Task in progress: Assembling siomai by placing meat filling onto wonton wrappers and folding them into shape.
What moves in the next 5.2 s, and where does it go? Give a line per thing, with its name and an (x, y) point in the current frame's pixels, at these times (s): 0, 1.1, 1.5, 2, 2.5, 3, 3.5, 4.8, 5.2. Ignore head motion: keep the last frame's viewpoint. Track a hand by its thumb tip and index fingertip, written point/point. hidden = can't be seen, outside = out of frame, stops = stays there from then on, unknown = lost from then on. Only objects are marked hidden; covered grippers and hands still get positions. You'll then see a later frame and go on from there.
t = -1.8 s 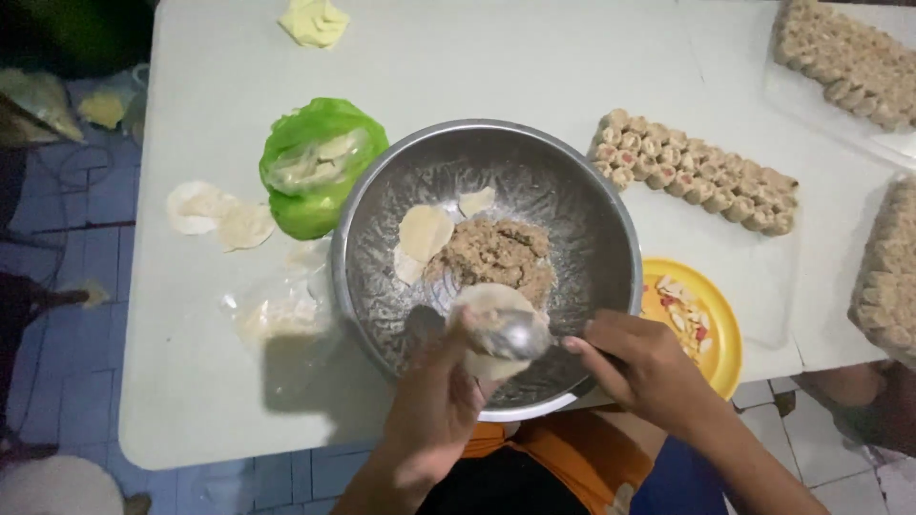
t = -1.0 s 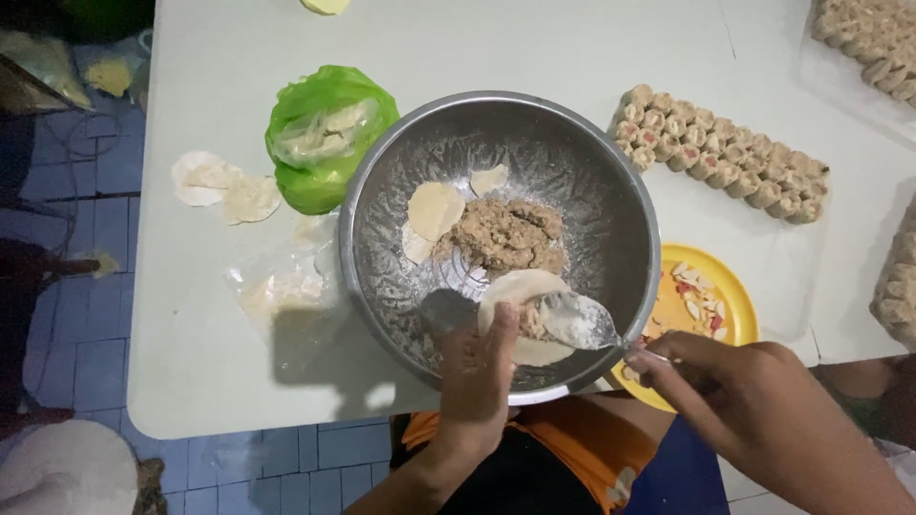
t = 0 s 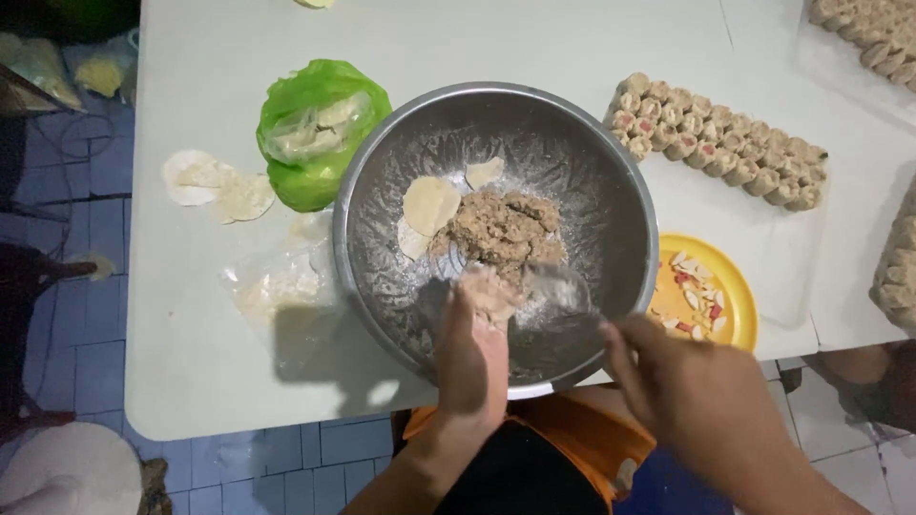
metal spoon: (575, 300) (633, 307) (571, 332) (544, 312) (560, 282) (549, 305) (536, 295) (556, 316) (529, 316)
wonton wrapper with meat filling (siomai): (490, 293) (539, 310) (510, 315) (498, 303) (487, 270) (481, 292) (486, 284) (485, 303) (485, 302)
left hand: (460, 281)/(480, 266) (569, 317)/(580, 279) (545, 321)/(550, 296) (546, 334)/(536, 272) (527, 300)/(509, 252) (519, 313)/(506, 290) (517, 284)/(528, 277) (510, 308)/(522, 287) (512, 305)/(518, 285)
right hand: (607, 346)/(617, 350) (676, 369)/(678, 414) (634, 401)/(640, 385) (608, 372)/(611, 352) (620, 324)/(623, 324) (607, 355)/(619, 349) (586, 331)/(591, 327) (621, 371)/(632, 366) (589, 361)/(603, 358)

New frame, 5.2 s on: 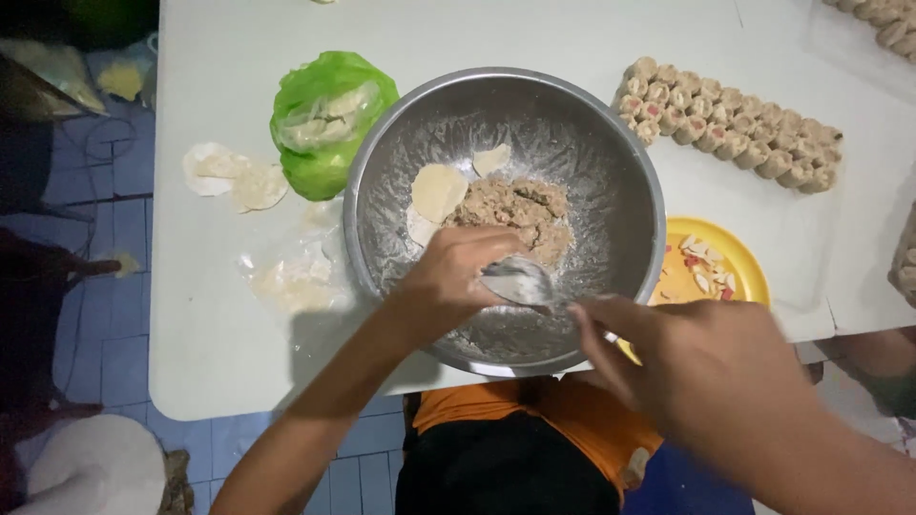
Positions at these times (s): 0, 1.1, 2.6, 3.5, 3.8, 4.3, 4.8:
metal spoon: (535, 292) (560, 233) (518, 247) stops
wonton wrapper with meat filling (siomai): (492, 278) (454, 254) (459, 296) (479, 306) (548, 282) (559, 293) (549, 300)
small topping slice: hidden hidden (739, 267) (699, 284) (664, 283) (573, 281) (544, 287)
left hand: (519, 280)/(524, 260) (517, 292)/(493, 274) (508, 317)/(478, 310) (537, 321)/(510, 306) (602, 301)/(577, 292) (588, 323)/(581, 291) (560, 315)/(556, 312)
right hand: (593, 330)/(608, 329) (578, 263)/(576, 225) (754, 281)/(757, 259) (710, 301)/(715, 288) (648, 317)/(651, 306) (575, 311)/(588, 285) (554, 337)/(559, 297)

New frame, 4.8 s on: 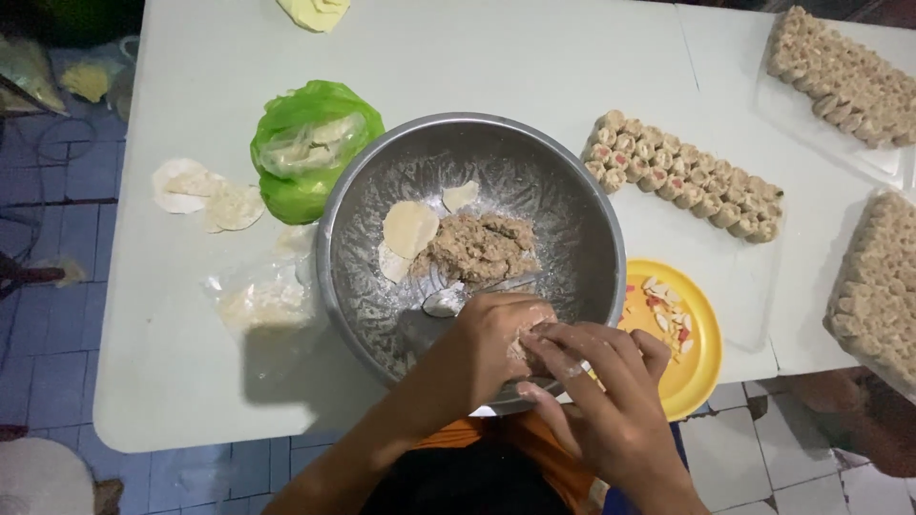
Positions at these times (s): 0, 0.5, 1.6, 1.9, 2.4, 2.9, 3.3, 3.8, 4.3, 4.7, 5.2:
wonton wrapper with meat filling (siomai): (524, 345) (494, 338) (491, 323) (475, 322) (490, 342) (513, 348) (662, 202) (636, 186) stops
small topping slice: (519, 332) (494, 335) (491, 322) (476, 321) hidden hidden hidden hidden hidden hidden hidden
left hand: (533, 358)/(531, 357) (531, 354)/(527, 348) (529, 348)/(538, 296) (521, 373)/(487, 343) (406, 314)/(497, 266) (485, 295)/(525, 270) (449, 291)/(439, 272) (446, 296)/(432, 275) (459, 304)/(439, 273) (422, 277)/(426, 236) (403, 256)/(402, 237)
right hand: (527, 381)/(533, 342) (523, 383)/(530, 355) (593, 352)/(575, 319) (552, 332)/(567, 314) (489, 371)/(482, 315) (515, 373)/(510, 320) (651, 210)/(666, 188) (634, 195)/(640, 178) (632, 195)/(640, 187) (653, 204)/(653, 196) (524, 302)/(539, 275)

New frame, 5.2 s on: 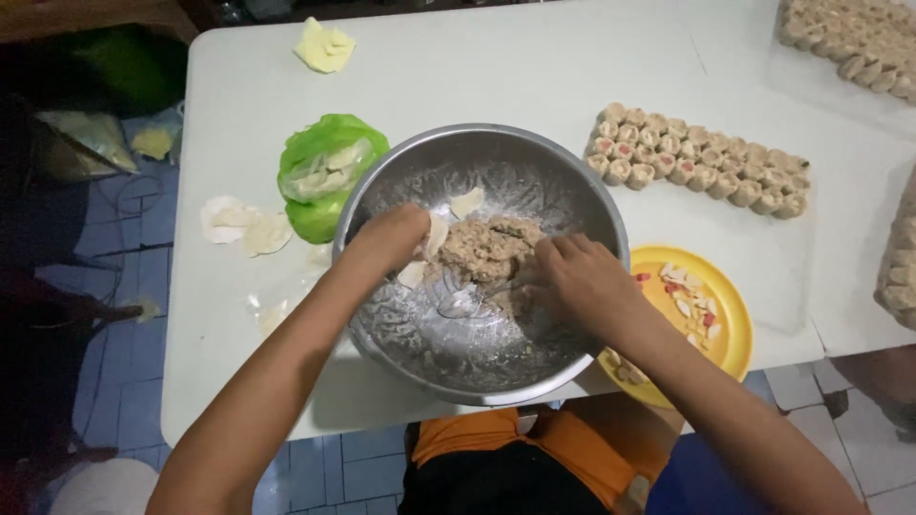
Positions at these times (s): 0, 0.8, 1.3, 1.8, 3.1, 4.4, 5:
metal spoon: (487, 292) (489, 290) (489, 290) (467, 287) (468, 298) (547, 283) (500, 282)
wonton wrapper with meat filling (siomai): (431, 233) (385, 174) (406, 237) (403, 232) (402, 235) (443, 283) (401, 259)
left hand: (418, 262)/(417, 244) (354, 152)/(376, 164) (390, 243)/(395, 224) (387, 234)/(394, 213) (379, 239)/(385, 221) (415, 273)/(449, 259) (378, 267)/(382, 266)
right hand: (533, 294)/(545, 267) (527, 326)/(526, 312) (532, 335)/(528, 331) (521, 323)/(522, 332) (517, 331)/(519, 341) (592, 318)/(618, 337) (554, 316)/(558, 322)

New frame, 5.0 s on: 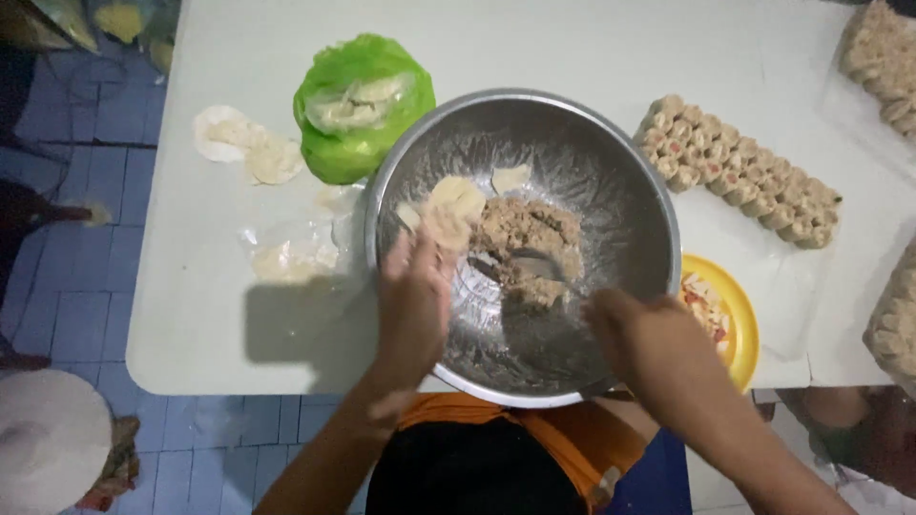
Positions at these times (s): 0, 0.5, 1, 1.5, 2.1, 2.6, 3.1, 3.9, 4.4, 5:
metal spoon: (558, 276) (509, 279) (497, 282) (500, 265) (563, 282) (588, 283) (655, 235) (674, 275) (585, 307) (586, 284)
wonton wrapper with meat filling (siomai): (437, 226) (400, 209) (397, 208) (418, 207) (469, 240) (479, 268) (527, 275) (521, 301) (516, 282) (511, 262)
left hand: (422, 234)/(414, 230) (391, 224)/(396, 221) (360, 201)/(384, 217) (389, 194)/(394, 206) (435, 239)/(456, 226) (473, 287)/(461, 242) (496, 265)/(525, 236) (588, 320)/(551, 280) (517, 282)/(561, 242) (525, 304)/(537, 226)
right hand: (597, 319)/(597, 324) (531, 328)/(530, 324) (528, 309)/(523, 302) (540, 302)/(534, 290) (603, 303)/(612, 340) (627, 340)/(634, 341) (590, 320)/(615, 322) (693, 340)/(691, 395) (643, 365)/(651, 351) (629, 331)/(646, 331)

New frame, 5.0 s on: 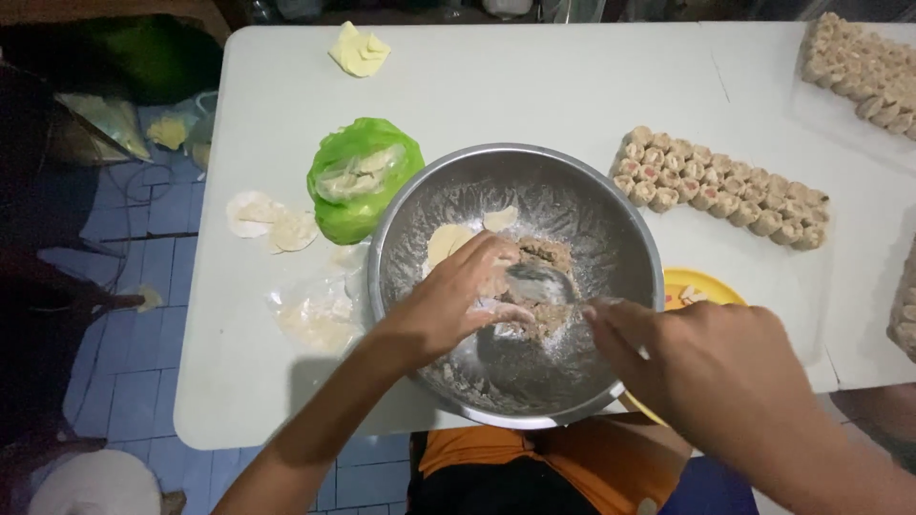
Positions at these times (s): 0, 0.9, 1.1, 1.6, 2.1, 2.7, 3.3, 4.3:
metal spoon: (558, 293) (534, 337) (555, 289) (594, 295) (535, 327) (525, 337) (565, 277) (541, 334)
wonton wrapper with meat filling (siomai): (495, 283) (492, 318) (459, 280) (459, 310) (493, 313) (490, 309) (451, 302) (486, 322)
left hand: (511, 319)/(515, 250) (483, 311)/(511, 292) (472, 319)/(471, 282) (488, 325)/(470, 299) (503, 319)/(516, 303) (469, 301)/(499, 280) (483, 302)/(461, 291) (504, 335)/(516, 304)
right hand: (600, 329)/(620, 330) (575, 353)/(556, 348) (595, 310)/(578, 310) (643, 345)/(631, 320) (572, 355)/(586, 348) (561, 363)/(558, 358) (621, 318)/(609, 309) (580, 360)/(598, 364)

